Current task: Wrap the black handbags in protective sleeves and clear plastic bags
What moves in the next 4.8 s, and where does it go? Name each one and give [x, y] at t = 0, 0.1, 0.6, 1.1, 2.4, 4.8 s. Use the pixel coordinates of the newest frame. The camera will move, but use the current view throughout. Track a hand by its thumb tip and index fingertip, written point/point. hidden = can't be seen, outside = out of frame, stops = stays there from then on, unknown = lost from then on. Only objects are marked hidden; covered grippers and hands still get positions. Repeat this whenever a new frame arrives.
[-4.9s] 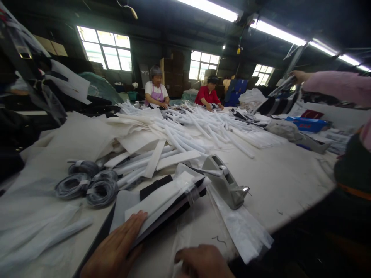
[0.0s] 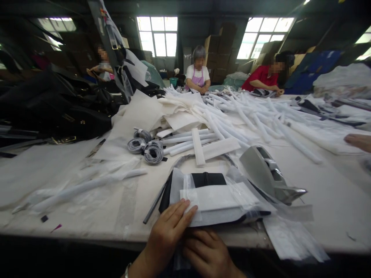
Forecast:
black handbag with white wrapping: [212, 199] [212, 200] [212, 200] [203, 195] stops
translucent wrapping strip: [182, 251] [182, 254] [188, 249] [187, 215] [186, 193] [187, 198]
left hand: [184, 220]/[194, 209] [184, 219]/[195, 209] [186, 218]/[195, 208] [183, 221]/[193, 208] [178, 218]/[186, 208] [184, 223]/[190, 211]
right hand: [188, 251]/[184, 249] [191, 255]/[187, 255] [205, 265]/[194, 262] [200, 222]/[190, 220] [193, 203]/[194, 200] [312, 229]/[295, 224]

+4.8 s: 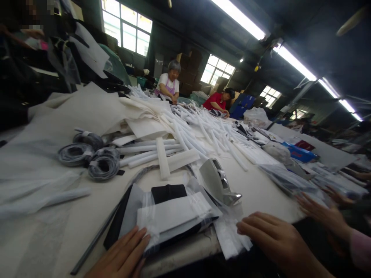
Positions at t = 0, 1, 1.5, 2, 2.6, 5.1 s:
black handbag with white wrapping: [165, 213] [158, 221] [164, 212] [164, 213] [162, 215] [172, 196]
translucent wrapping strip: [146, 222] [141, 216] [146, 216] [146, 214] [145, 216] hidden
left hand: [139, 259]/[149, 239] [132, 252]/[148, 234] [128, 255]/[146, 236] [129, 255]/[147, 236] [128, 257]/[147, 235] [164, 145]/[164, 148]
right hand: [248, 231]/[238, 230] [143, 240]/[152, 223] [148, 214]/[160, 198] [148, 228]/[144, 202] [152, 233]/[144, 200] [195, 200]/[195, 180]

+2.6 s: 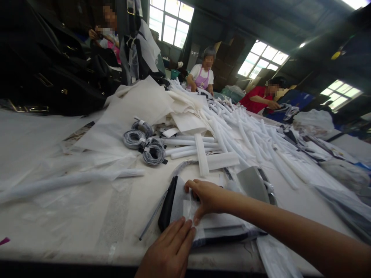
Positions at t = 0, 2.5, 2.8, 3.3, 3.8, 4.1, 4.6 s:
black handbag with white wrapping: [209, 215] [229, 202] [216, 199] [257, 218] [243, 208] [248, 215] [213, 193]
coiled strap in translucent sleeve: [153, 153] [153, 153] [153, 153] [153, 153] [154, 153] [155, 152] [195, 133]
left hand: [181, 243]/[196, 230] [235, 148]/[228, 151] [283, 186]/[274, 151] [204, 134]/[203, 134] [193, 154]/[189, 152] [167, 151]/[168, 146] [202, 136]/[201, 129]
right hand: [198, 228]/[188, 193] [249, 212]/[243, 188] [225, 195]/[217, 180] [314, 246]/[243, 162] [266, 192]/[225, 158] [261, 192]/[231, 166] [220, 159]/[222, 139]

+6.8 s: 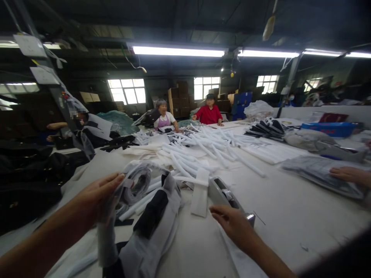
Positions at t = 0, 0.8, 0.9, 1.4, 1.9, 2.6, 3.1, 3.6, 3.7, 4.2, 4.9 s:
black handbag with white wrapping: hidden [125, 242] [123, 242] [111, 265] [116, 269] [113, 274] [112, 270] [113, 265] [113, 265] [118, 260] [123, 261]
coiled strap in translucent sleeve: hidden [107, 197] [102, 198] [78, 218] [96, 217] [91, 215] [76, 225] [71, 221] [71, 220] [97, 212] [107, 203]
right hand: [214, 211]/[209, 209] [179, 196]/[181, 194] [178, 189]/[179, 190] [148, 204]/[145, 202] [124, 207]/[127, 199] [124, 212]/[129, 198] [130, 196]/[129, 193] [124, 199]/[127, 190] [129, 199]/[127, 193] [134, 208]/[141, 193] [131, 204]/[144, 190]

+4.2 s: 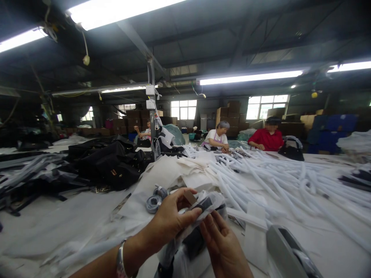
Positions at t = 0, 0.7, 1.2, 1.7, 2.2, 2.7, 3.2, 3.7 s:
black handbag with white wrapping: [194, 249] [198, 252] [201, 256] [207, 255] [200, 253] [198, 247] [199, 246] [204, 246]
coiled strap in translucent sleeve: [208, 205] [213, 201] [214, 202] [219, 203] [215, 199] [212, 197] [214, 198] [216, 198]
left hand: [203, 212]/[198, 196] [203, 209]/[203, 201] [199, 207]/[203, 192] [205, 225]/[210, 199] [206, 205]/[205, 197] [207, 209]/[203, 206] [206, 210]/[207, 200] [204, 208]/[210, 207]
right hand: [206, 214]/[205, 203] [206, 209]/[209, 202] [202, 207]/[207, 200] [204, 208]/[205, 202] [210, 208]/[207, 197] [217, 203]/[211, 200] [210, 204]/[216, 194] [209, 206]/[216, 201]

